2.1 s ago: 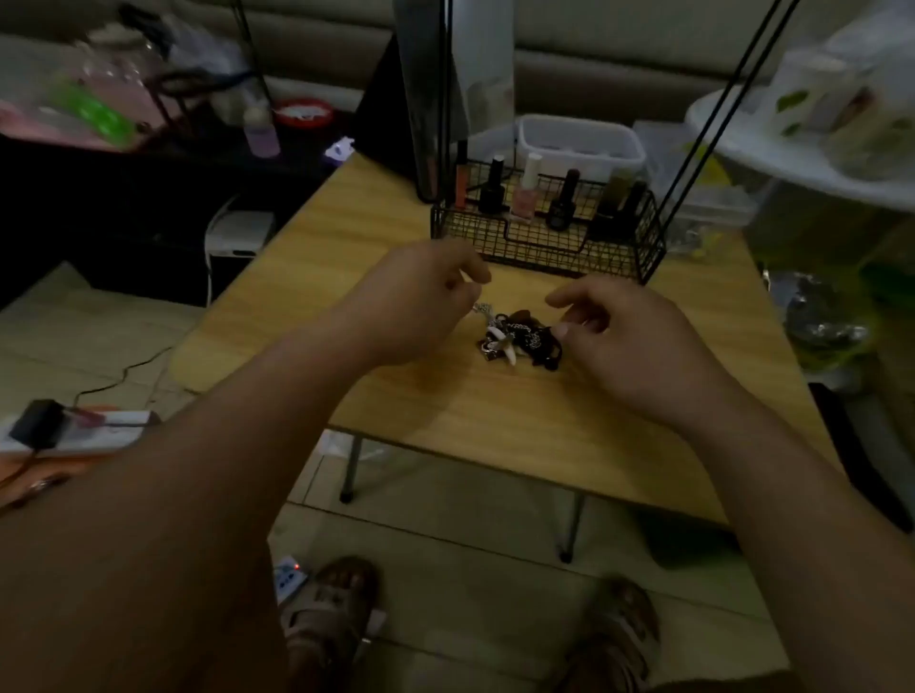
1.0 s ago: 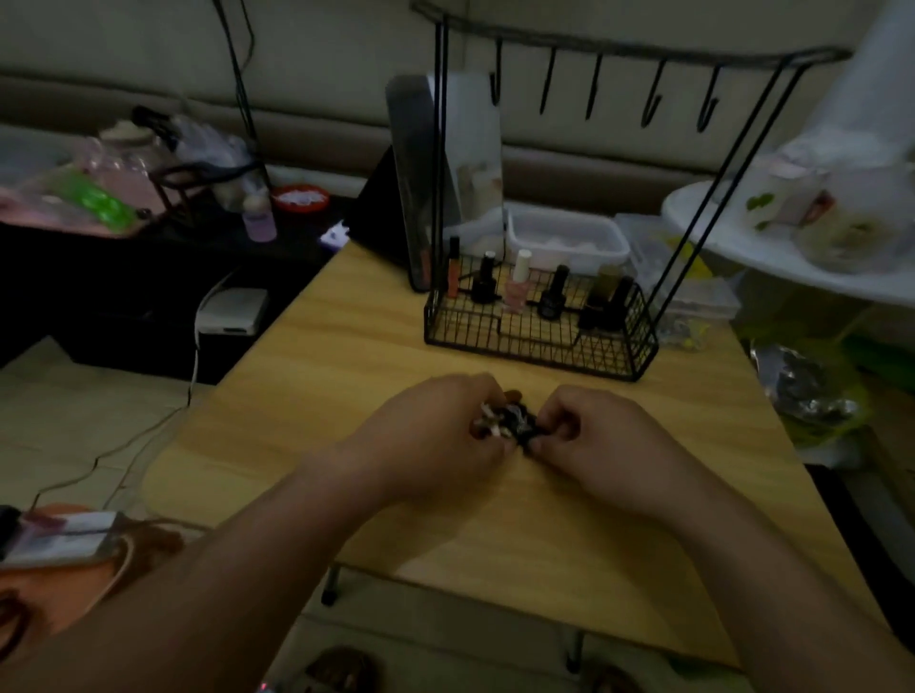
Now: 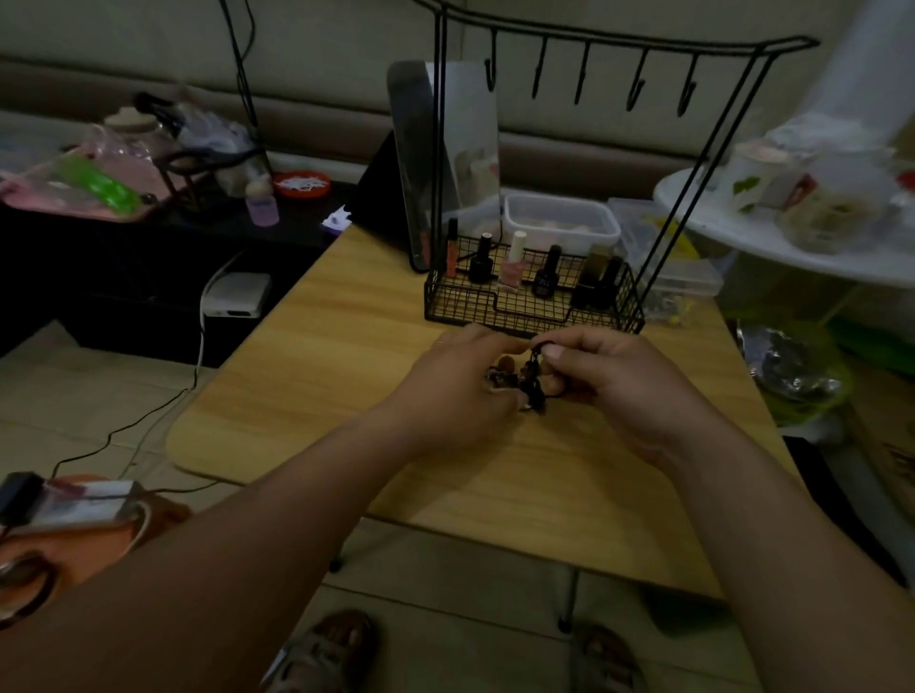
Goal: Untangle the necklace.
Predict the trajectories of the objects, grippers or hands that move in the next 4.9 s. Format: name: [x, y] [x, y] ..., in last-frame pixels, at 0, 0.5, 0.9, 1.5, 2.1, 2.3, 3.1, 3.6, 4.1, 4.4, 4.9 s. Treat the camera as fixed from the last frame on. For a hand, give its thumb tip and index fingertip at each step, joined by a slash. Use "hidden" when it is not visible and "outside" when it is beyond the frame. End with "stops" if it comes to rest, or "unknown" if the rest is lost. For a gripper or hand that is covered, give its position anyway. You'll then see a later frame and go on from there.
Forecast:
silver chain necklace with brown pendant: [499, 374] [491, 338] [478, 366] [501, 363] [497, 350] [486, 349] [501, 369] [517, 386] [507, 382] [510, 380] [497, 369]
black cord necklace bundle with white starfish: [528, 381] [530, 374] [521, 362] [514, 383] [567, 387] [576, 391] [571, 408] [559, 399] [569, 418] stops
left hand: [524, 398]/[523, 345] [507, 335]/[501, 342] [486, 325]/[481, 344] [504, 361]/[504, 363] [497, 347]/[484, 355] [481, 341]/[476, 348] [474, 329]/[460, 342] [521, 372]/[522, 371] [514, 358]/[509, 358] [510, 343]/[515, 357] [505, 329]/[500, 345]
right hand: [547, 354]/[531, 346] [559, 341]/[559, 348] [588, 310]/[596, 324] [531, 369]/[521, 336] [556, 323]/[555, 349] [556, 320]/[554, 351] [553, 346]/[544, 359] [550, 339]/[537, 353] [553, 333]/[545, 358] [543, 337]/[540, 357] [535, 341]/[530, 356]

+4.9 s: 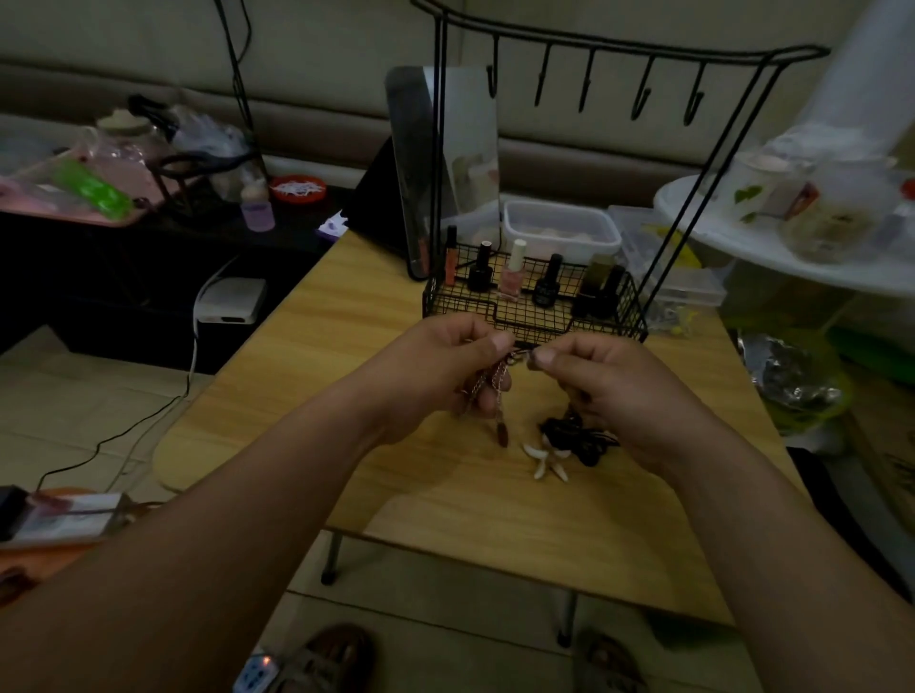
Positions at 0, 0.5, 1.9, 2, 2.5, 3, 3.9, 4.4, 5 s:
silver chain necklace with brown pendant: [497, 383] [493, 399] [505, 401] [505, 400] [504, 396] [476, 400] [477, 390] [484, 395] [480, 403]
black cord necklace bundle with white starfish: [570, 437] [571, 437] [561, 443] [562, 443] [559, 441] [568, 435] [549, 443] [563, 441] [549, 457]
left hand: [506, 342]/[501, 359] [505, 382]/[509, 383] [508, 385]/[510, 380] [508, 385]/[512, 381] [510, 374]/[507, 374] [489, 384]/[494, 385] [490, 376]/[503, 373] [474, 398]/[497, 385] [487, 387]/[497, 381]
right hand: [537, 355]/[532, 369] [562, 340]/[544, 353] [528, 368]/[526, 377] [527, 375]/[526, 382] [521, 367]/[520, 362] [629, 293]/[601, 294] [517, 390]/[513, 375] [541, 357]/[544, 373] [502, 395]/[496, 391]

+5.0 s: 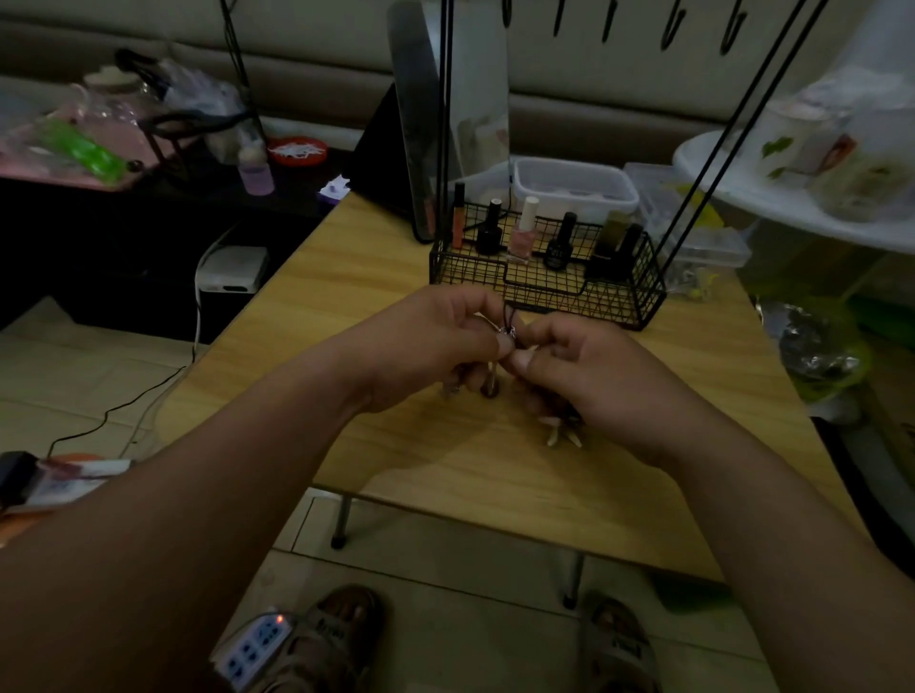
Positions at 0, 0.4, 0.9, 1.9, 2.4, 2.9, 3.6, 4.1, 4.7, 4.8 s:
silver chain necklace with brown pendant: [490, 366] [481, 356] [509, 346] [512, 355] [503, 355] [496, 354] [469, 355] [480, 356] stops
black cord necklace bundle with white starfish: [563, 420] [575, 406] [566, 406] [560, 411] [564, 412] [554, 416] [568, 412] [557, 425] [535, 431] [537, 429]
left hand: [498, 349]/[508, 343] [490, 336]/[495, 332] [504, 358]/[518, 331] [507, 349]/[509, 345] [504, 346]/[506, 344] [496, 330]/[496, 331] [477, 322]/[477, 326] [484, 329]/[487, 336] [485, 337]/[485, 345] [491, 340]/[494, 349]
right hand: [514, 357]/[508, 353] [558, 330]/[556, 330] [520, 336]/[515, 338] [527, 344]/[529, 344] [529, 338]/[519, 335] [513, 370]/[509, 358] [563, 319]/[572, 342] [508, 347]/[487, 330] [510, 351]/[524, 359] [511, 344]/[520, 356]

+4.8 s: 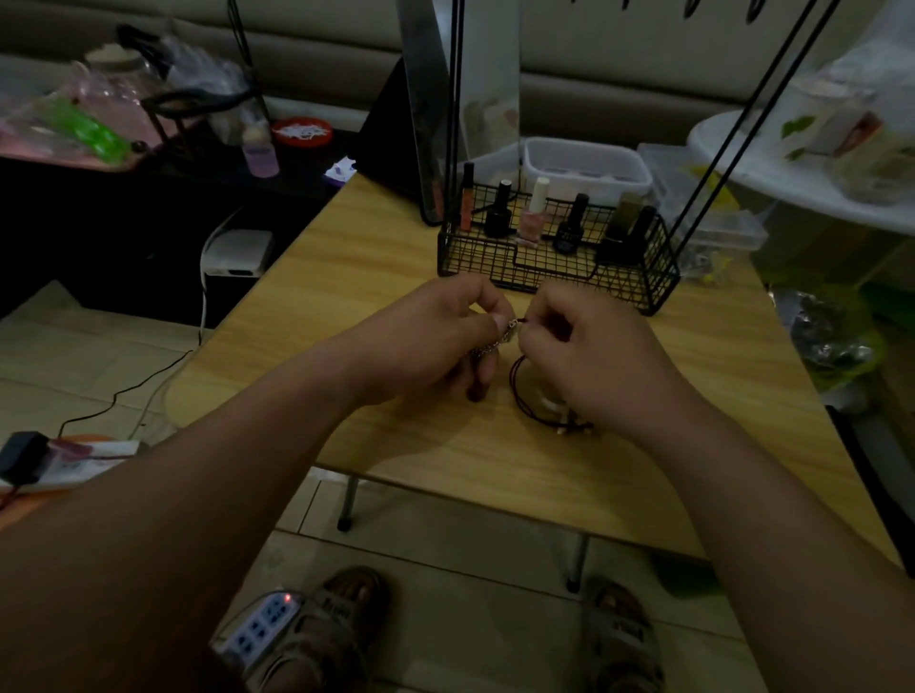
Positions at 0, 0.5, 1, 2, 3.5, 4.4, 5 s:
silver chain necklace with brown pendant: [495, 343] [493, 330] [504, 311] [494, 334] [507, 313] [492, 322] [497, 330]
left hand: [501, 322]/[505, 331] [491, 307]/[499, 308] [466, 284]/[488, 259] [443, 268]/[474, 280] [489, 304]/[488, 306] [476, 292]/[477, 314] [481, 305]/[484, 319]
right hand: [522, 325]/[530, 338] [543, 317]/[532, 309] [526, 330]/[505, 318] [584, 295]/[595, 331] [516, 306]/[502, 321] [498, 315]/[497, 315] [503, 318]/[508, 323]

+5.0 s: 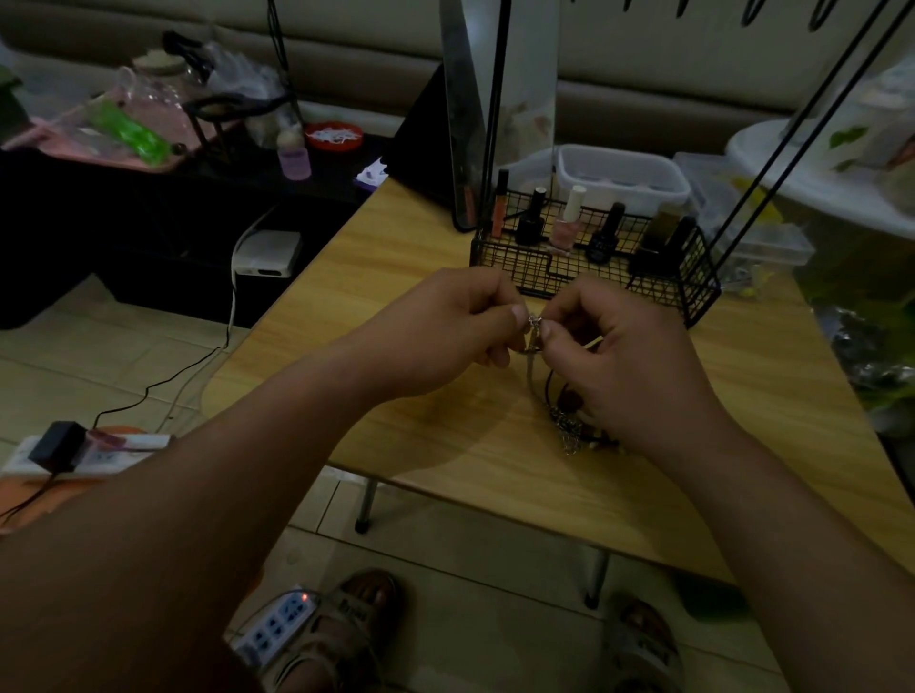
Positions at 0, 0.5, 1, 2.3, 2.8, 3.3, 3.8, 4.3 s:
left hand: [517, 314]/[519, 328] [525, 323]/[527, 334] [533, 334]/[523, 336] [527, 340]/[527, 342] [523, 321]/[525, 319] [523, 326]/[516, 316] [526, 334]/[531, 323] [528, 323]/[539, 296]
right hand: [540, 328]/[545, 334] [543, 334]/[551, 338] [535, 337]/[537, 337] [546, 325]/[539, 334] [552, 320]/[548, 326] [553, 323]/[560, 318] [548, 339]/[542, 342] [575, 323]/[567, 309]

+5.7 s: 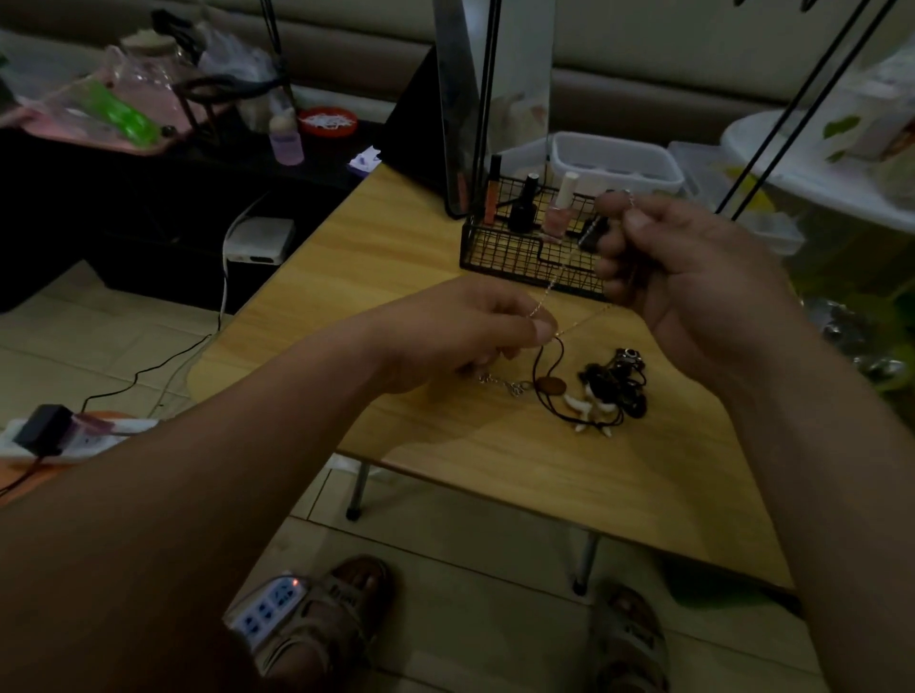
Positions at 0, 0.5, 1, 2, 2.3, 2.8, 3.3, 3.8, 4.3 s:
silver chain necklace with brown pendant: [550, 321] [501, 360] [483, 263] [541, 316] [539, 305] [540, 308] [536, 300] [531, 304] [540, 294]
left hand: [539, 330]/[549, 336] [546, 324]/[547, 278] [485, 171]/[514, 243] [534, 323]/[551, 303] [526, 312]/[519, 316] [529, 313]/[529, 311] [523, 309]/[517, 303] [521, 314]/[512, 303] [533, 302]/[526, 307]
right hand: [630, 221]/[597, 211] [520, 246]/[495, 246] [455, 368]/[446, 342] [528, 327]/[533, 305] [543, 314]/[548, 297] [554, 305]/[555, 296] [539, 314]/[541, 300] [538, 311]/[538, 318] [544, 305]/[542, 311]

